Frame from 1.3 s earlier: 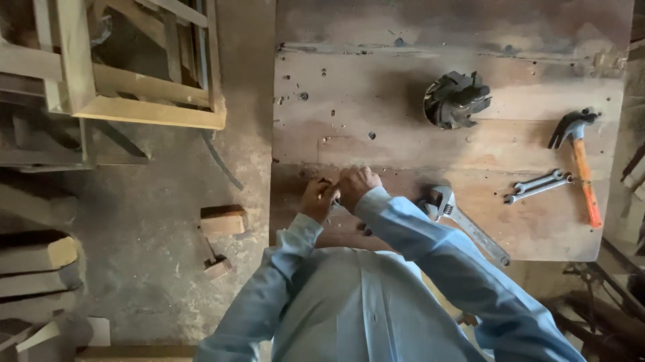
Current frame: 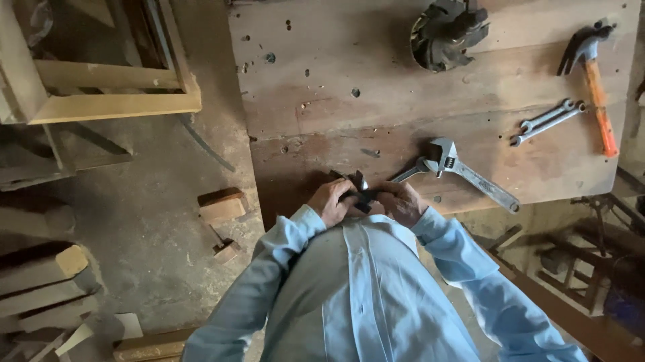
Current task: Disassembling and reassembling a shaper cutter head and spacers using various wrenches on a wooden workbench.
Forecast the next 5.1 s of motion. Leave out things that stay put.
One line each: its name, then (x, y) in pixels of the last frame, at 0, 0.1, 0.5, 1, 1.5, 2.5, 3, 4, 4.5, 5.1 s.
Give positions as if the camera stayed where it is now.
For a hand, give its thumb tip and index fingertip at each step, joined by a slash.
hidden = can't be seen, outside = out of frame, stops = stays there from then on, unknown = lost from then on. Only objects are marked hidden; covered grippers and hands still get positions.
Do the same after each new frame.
small dark winged cutter head: (357, 188) (359, 189) (363, 170) (371, 172) (365, 160) (375, 156) (378, 155) (370, 164) (367, 156) (362, 158)
left hand: (357, 198)/(355, 196) (361, 195)/(358, 193) (357, 170)/(357, 166) (365, 166)/(371, 169) (370, 144)/(371, 143) (381, 140)/(383, 134) (379, 137)/(378, 135) (366, 161)/(376, 140) (373, 175)/(367, 159) (344, 172)/(342, 172)
right hand: (375, 195)/(365, 194) (376, 195)/(367, 192) (385, 166)/(375, 164) (379, 165)/(371, 167) (369, 169)/(374, 157) (376, 164)/(382, 151) (377, 162)/(385, 147) (374, 169)/(372, 168) (376, 157)/(396, 172) (380, 168)/(383, 169)

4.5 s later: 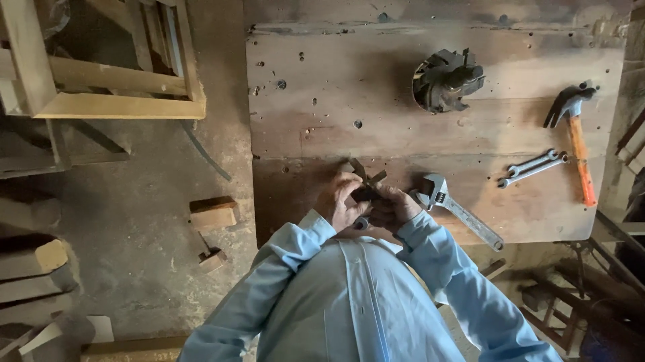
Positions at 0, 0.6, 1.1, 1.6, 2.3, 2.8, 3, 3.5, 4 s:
small dark winged cutter head: (365, 186) (360, 187) (356, 188) (356, 188) (356, 188) (357, 196) (356, 195) (355, 246) (530, 339)
flat dark metal file: hidden hidden (362, 199) (356, 197) (345, 195) hidden hidden hidden hidden
left hand: (367, 202)/(363, 186) (341, 196)/(339, 197) (348, 205)/(339, 210) (332, 174)/(328, 193) (294, 158)/(301, 181) (341, 203)/(325, 204) (346, 194)/(335, 172) (340, 239)/(336, 245) (491, 280)/(460, 271)
right hand: (373, 186)/(390, 202) (375, 196)/(378, 198) (380, 192)/(383, 188) (388, 193)/(394, 192) (400, 190)/(411, 192) (375, 193)/(373, 183) (370, 188)/(370, 178) (386, 245)/(391, 236) (509, 345)/(531, 308)

